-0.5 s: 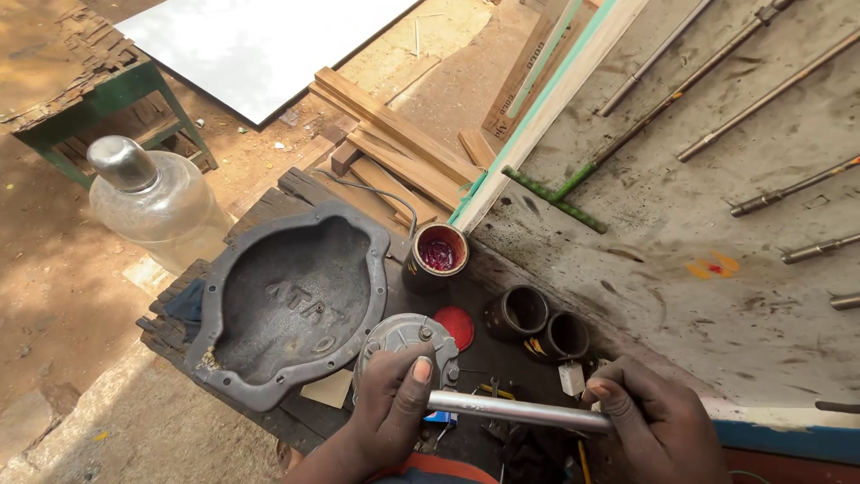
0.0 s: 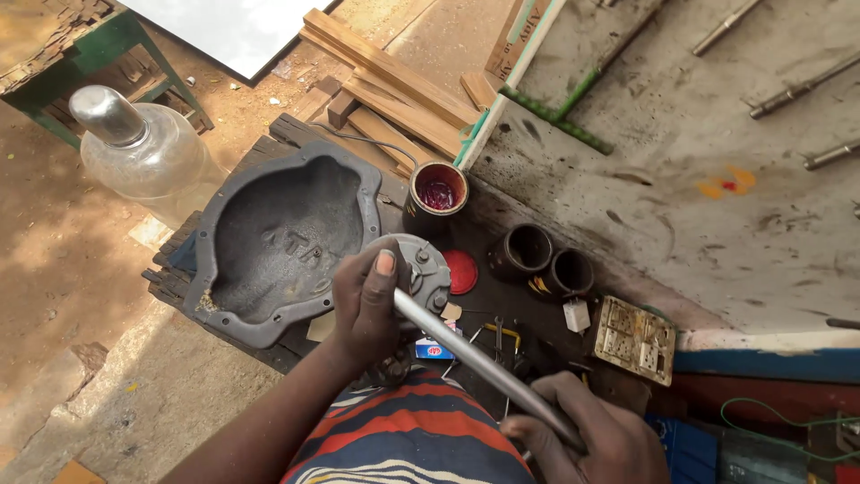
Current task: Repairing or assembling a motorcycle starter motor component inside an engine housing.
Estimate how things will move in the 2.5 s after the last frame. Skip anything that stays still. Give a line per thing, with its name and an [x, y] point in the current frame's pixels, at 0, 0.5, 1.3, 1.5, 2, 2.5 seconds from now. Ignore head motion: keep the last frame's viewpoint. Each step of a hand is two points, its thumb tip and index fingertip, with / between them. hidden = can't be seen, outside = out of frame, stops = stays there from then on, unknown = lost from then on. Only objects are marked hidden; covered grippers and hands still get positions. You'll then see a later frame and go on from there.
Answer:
long steel wrench: [481, 363] [529, 399] [445, 384] [436, 375] [418, 355] [432, 350]
yellow-handled T socket wrench: hidden [533, 423] [533, 423] [533, 423] [528, 421] [634, 380]
left hand: [387, 261]/[393, 293] [491, 321]/[460, 337] [421, 367]/[407, 385] [403, 360]/[408, 373] [386, 353]/[372, 348] [408, 375]/[407, 362]
right hand: [513, 424]/[534, 415] [572, 452]/[580, 422] [531, 446]/[522, 439] [521, 425]/[514, 423] [526, 423]/[520, 420] [621, 363]/[629, 362]

